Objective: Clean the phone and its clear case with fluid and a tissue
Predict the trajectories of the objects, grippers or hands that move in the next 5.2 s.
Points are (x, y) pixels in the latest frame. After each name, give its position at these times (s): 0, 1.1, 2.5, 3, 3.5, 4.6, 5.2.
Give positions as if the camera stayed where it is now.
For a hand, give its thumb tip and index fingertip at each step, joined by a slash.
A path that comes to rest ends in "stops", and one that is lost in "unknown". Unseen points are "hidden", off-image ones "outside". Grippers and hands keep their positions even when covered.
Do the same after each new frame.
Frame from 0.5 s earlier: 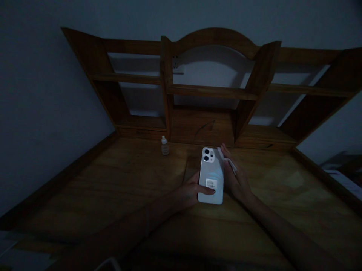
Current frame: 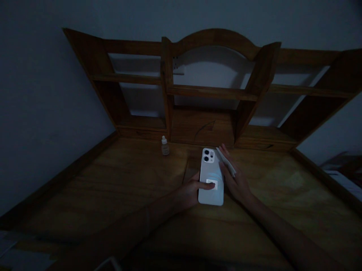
white smartphone: (211, 177) (212, 176) hidden (212, 176) hidden (213, 172) (211, 169)
left hand: (216, 187)/(214, 171) (215, 198)/(215, 170) unknown
right hand: (223, 164)/(220, 149) (212, 174)/(223, 149) (224, 166)/(221, 150) (221, 168)/(216, 152) (222, 167)/(218, 150) (224, 165)/(223, 148) (220, 167)/(220, 149)

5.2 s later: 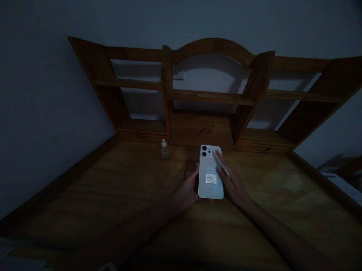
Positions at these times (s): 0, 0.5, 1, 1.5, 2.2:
folded white tissue: (222, 163) (219, 167) (218, 168) (228, 160) (217, 169)
right hand: (220, 170)/(220, 152) (218, 172)/(213, 157) (218, 173)/(212, 159) (226, 168)/(225, 151) (218, 173)/(210, 160)

